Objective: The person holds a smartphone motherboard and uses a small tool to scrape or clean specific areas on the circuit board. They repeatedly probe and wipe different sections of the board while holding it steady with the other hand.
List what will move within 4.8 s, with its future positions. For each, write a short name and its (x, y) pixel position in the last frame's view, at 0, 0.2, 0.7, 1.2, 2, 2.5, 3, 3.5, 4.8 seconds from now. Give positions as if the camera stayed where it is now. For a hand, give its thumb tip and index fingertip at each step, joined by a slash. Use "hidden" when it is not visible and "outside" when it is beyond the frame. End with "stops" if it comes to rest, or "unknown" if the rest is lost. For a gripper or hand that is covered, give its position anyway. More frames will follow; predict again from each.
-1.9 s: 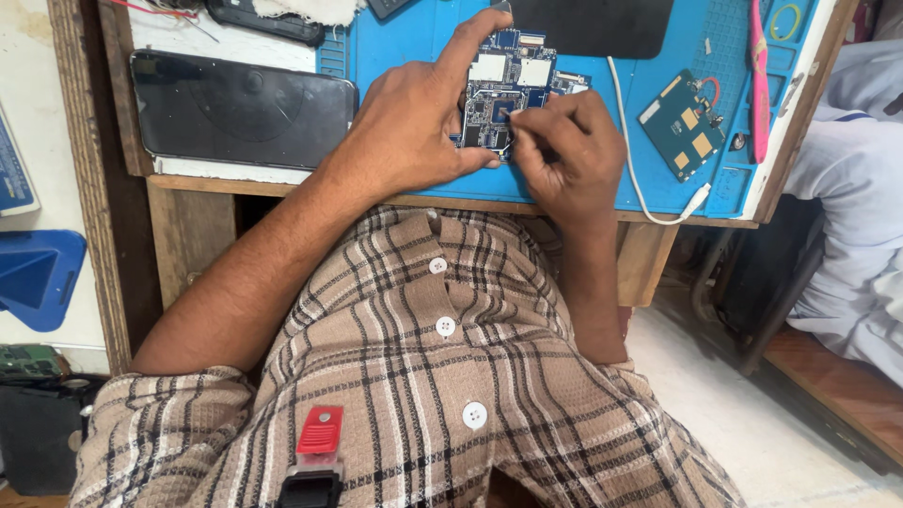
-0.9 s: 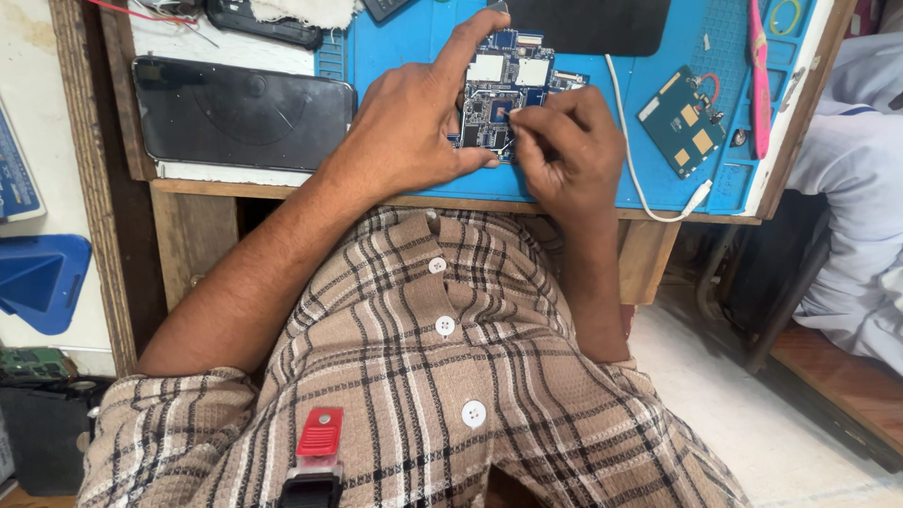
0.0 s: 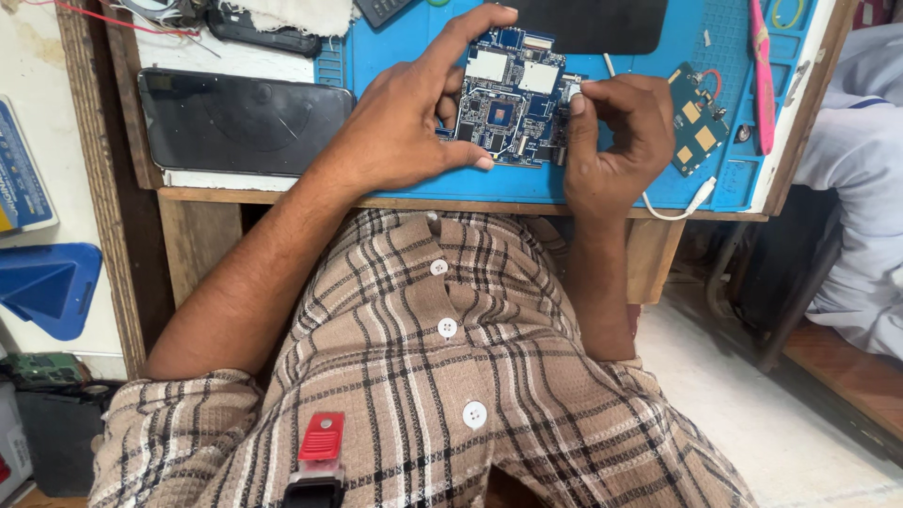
blue motherboard with two white shields: (504, 96) (503, 91) (493, 77) (501, 84) (496, 96) stops
small thin metal scraping tool: (576, 83) (597, 83) (609, 84) (602, 82) (503, 116) stops
left hand: (490, 173)/(502, 12) (494, 168)/(503, 1) (484, 167)/(478, 4) (501, 158)/outside (492, 166)/(487, 15) stops
right hand: (578, 93)/(588, 89) (601, 92)/(608, 87) (616, 92)/(622, 86) (613, 91)/(614, 84) (515, 127)/(518, 112) stops

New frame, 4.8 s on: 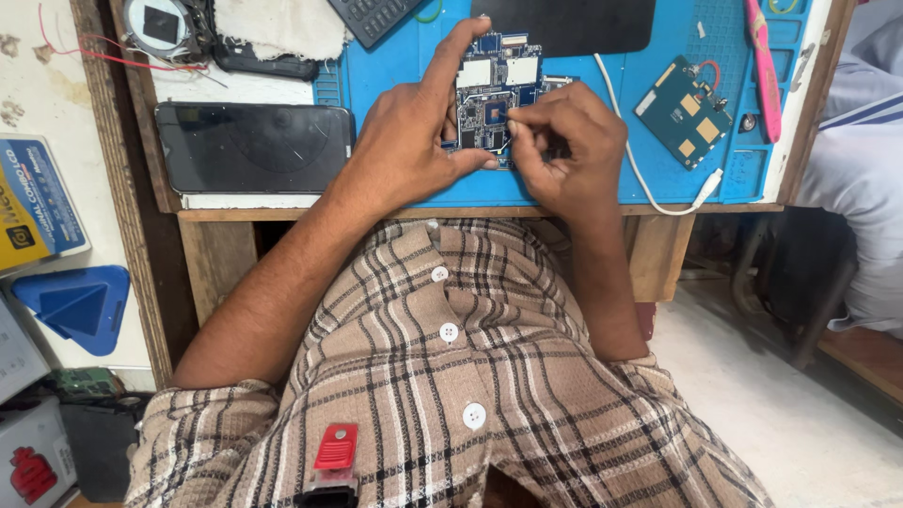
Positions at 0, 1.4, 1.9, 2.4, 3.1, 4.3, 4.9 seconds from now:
blue motherboard with two white shields: (495, 96) (496, 99) (485, 107) (485, 100) (493, 69) (469, 89) (463, 96)
left hand: (495, 165)/(477, 17) (492, 164)/(479, 15) (485, 177)/(472, 24) (488, 178)/(479, 18) (465, 89)/(452, 2) (464, 121)/(455, 31) (462, 132)/(462, 95)
right hand: (516, 122)/(517, 113) (519, 122)/(519, 110) (521, 126)/(523, 114) (552, 105)/(557, 99) (600, 94)/(604, 52) (559, 84)/(558, 67) (552, 94)/(555, 79)

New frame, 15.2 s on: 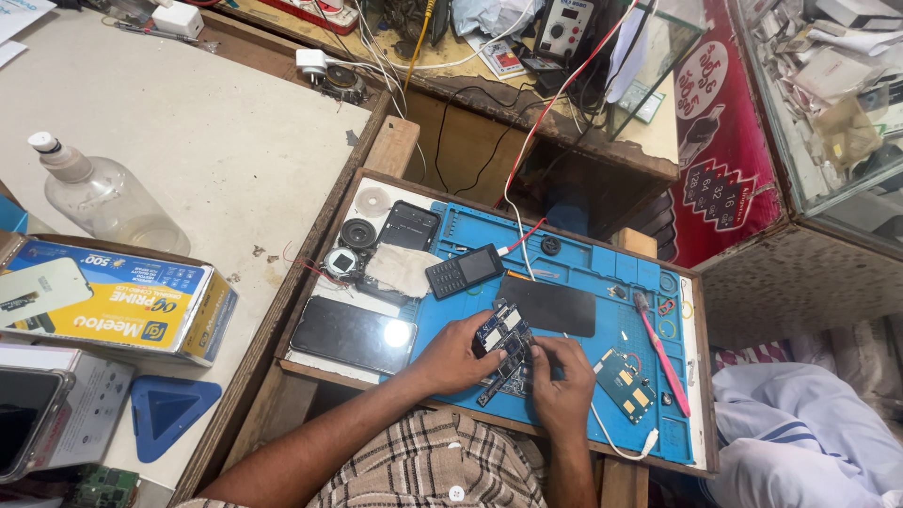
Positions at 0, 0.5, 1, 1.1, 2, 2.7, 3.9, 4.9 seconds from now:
left hand: (502, 354)/(505, 331) (501, 354)/(506, 332) (502, 355)/(505, 333) (502, 355)/(505, 333) (501, 353)/(505, 332) (502, 353)/(504, 332) (501, 352)/(505, 326) (499, 352)/(503, 309)

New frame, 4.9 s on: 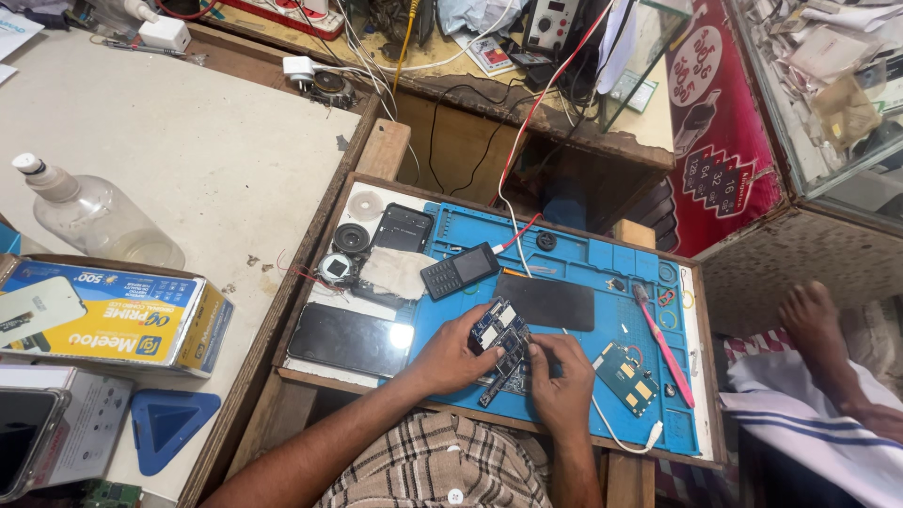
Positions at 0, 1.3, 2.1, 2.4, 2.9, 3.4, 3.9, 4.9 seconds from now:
blue motherboard with two white shields: (501, 333) (501, 335) (498, 324) (504, 329) (501, 334) (507, 341) (503, 355) (503, 361)
small thin metal scraping tool: hidden hidden hidden hidden hidden (592, 380) (548, 371) (546, 383)
left hand: (498, 351)/(501, 308) (500, 353)/(501, 307) (497, 343)/(485, 300) (501, 349)/(488, 303) (501, 351)/(489, 296) (512, 361)/(497, 301) (504, 380)/(490, 313) outside
right hand: (532, 345)/(532, 337) (536, 354)/(534, 339) (555, 363)/(550, 343) (551, 361)/(553, 342) (563, 363)/(562, 352) (584, 372)/(585, 357) (563, 383)/(557, 370) (553, 387)/(551, 378)

